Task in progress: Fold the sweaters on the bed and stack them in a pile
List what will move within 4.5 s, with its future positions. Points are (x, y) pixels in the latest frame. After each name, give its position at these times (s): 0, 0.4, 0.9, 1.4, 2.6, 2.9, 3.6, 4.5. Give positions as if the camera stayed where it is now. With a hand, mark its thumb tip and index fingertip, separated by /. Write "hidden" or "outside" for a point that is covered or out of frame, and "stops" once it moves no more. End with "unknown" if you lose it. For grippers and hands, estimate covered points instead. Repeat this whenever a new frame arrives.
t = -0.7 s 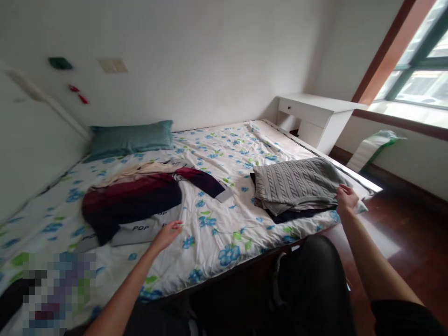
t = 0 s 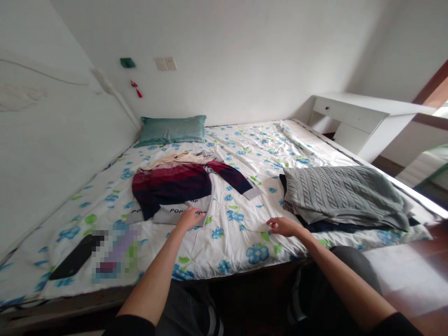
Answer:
cream, burgundy and navy striped sweater: (173, 177) (173, 177) (173, 176) (175, 175) (176, 173) (192, 189) (239, 236) (237, 235)
left hand: (205, 216)/(203, 212) (198, 209)/(199, 201) (190, 196)/(184, 190) (186, 202)/(188, 199) (190, 193)/(192, 194) unknown
right hand: (271, 233)/(266, 227) (271, 231)/(266, 225) (269, 229)/(265, 225) (269, 229)/(265, 225) (269, 227)/(265, 224) (261, 222)/(261, 224) unknown

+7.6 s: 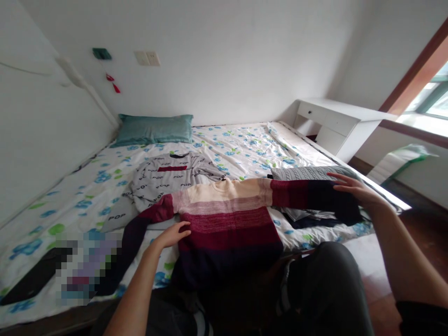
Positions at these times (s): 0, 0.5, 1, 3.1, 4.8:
left hand: (193, 231)/(192, 226) (193, 230)/(190, 225) (187, 226)/(181, 228) (207, 253)/(203, 253) (130, 202)/(135, 199)
right hand: (333, 186)/(327, 174) (321, 175)/(317, 171) (268, 243)/(270, 233) (283, 239)/(273, 225) (289, 193)/(290, 191)

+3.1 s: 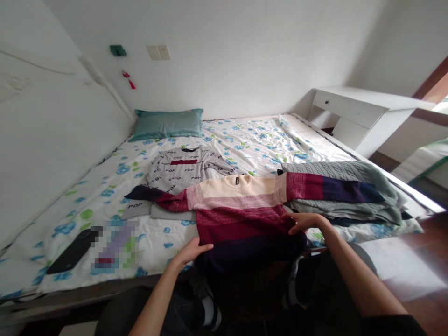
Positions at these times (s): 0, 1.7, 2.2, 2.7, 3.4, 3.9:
left hand: (214, 244)/(211, 243) (144, 192)/(149, 189) (238, 203)/(241, 206) (226, 206)/(229, 205) (211, 194)/(215, 187) (212, 198)/(211, 189)
right hand: (291, 236)/(281, 221) (300, 189)/(300, 187) (272, 201)/(272, 199) (258, 211)/(257, 206) (265, 191)/(259, 188) (294, 189)/(290, 187)

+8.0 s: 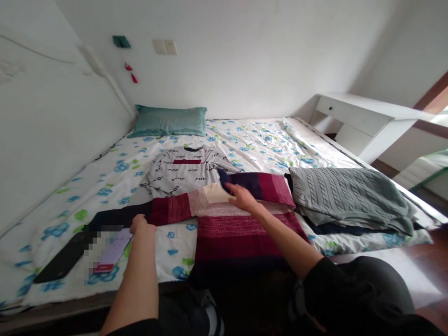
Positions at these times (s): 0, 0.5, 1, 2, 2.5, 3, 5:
cream, burgundy and navy striped sweater: (245, 228) (247, 227) (251, 225) (247, 225) (244, 217) (240, 212) (238, 195)
right hand: (230, 199)/(225, 186) (268, 216)/(263, 215) (279, 206)/(275, 204) (275, 192)/(281, 190) (275, 177)/(275, 172) (265, 180)/(268, 179) (266, 159)/(270, 158)

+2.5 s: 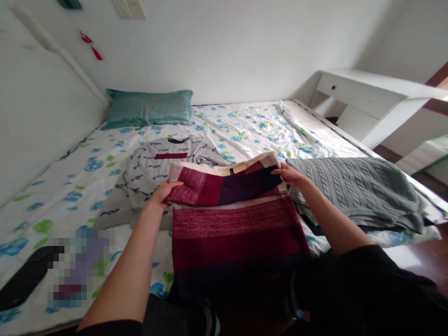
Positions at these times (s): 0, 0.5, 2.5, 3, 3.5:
cream, burgundy and navy striped sweater: (234, 221) (232, 213) (228, 194) (230, 226) (231, 226)
left hand: (185, 185)/(183, 181) (178, 189)/(172, 186) (180, 162)/(179, 156) (176, 246)/(186, 231) (187, 228)/(179, 229)
right hand: (269, 173)/(270, 167) (258, 175)/(263, 173) (259, 152)/(264, 150) (282, 208)/(275, 204) (275, 212)/(277, 203)

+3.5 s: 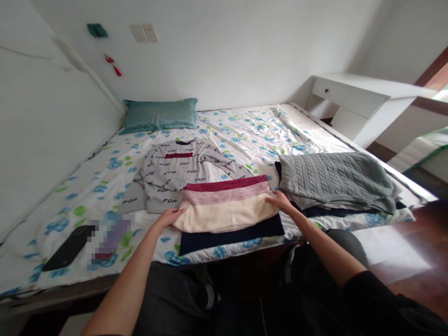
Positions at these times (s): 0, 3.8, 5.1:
left hand: (192, 209)/(186, 212) (190, 222)/(182, 221) (195, 228)/(190, 229)
right hand: (266, 199)/(268, 193) (276, 210)/(278, 205) (267, 211)/(268, 206)

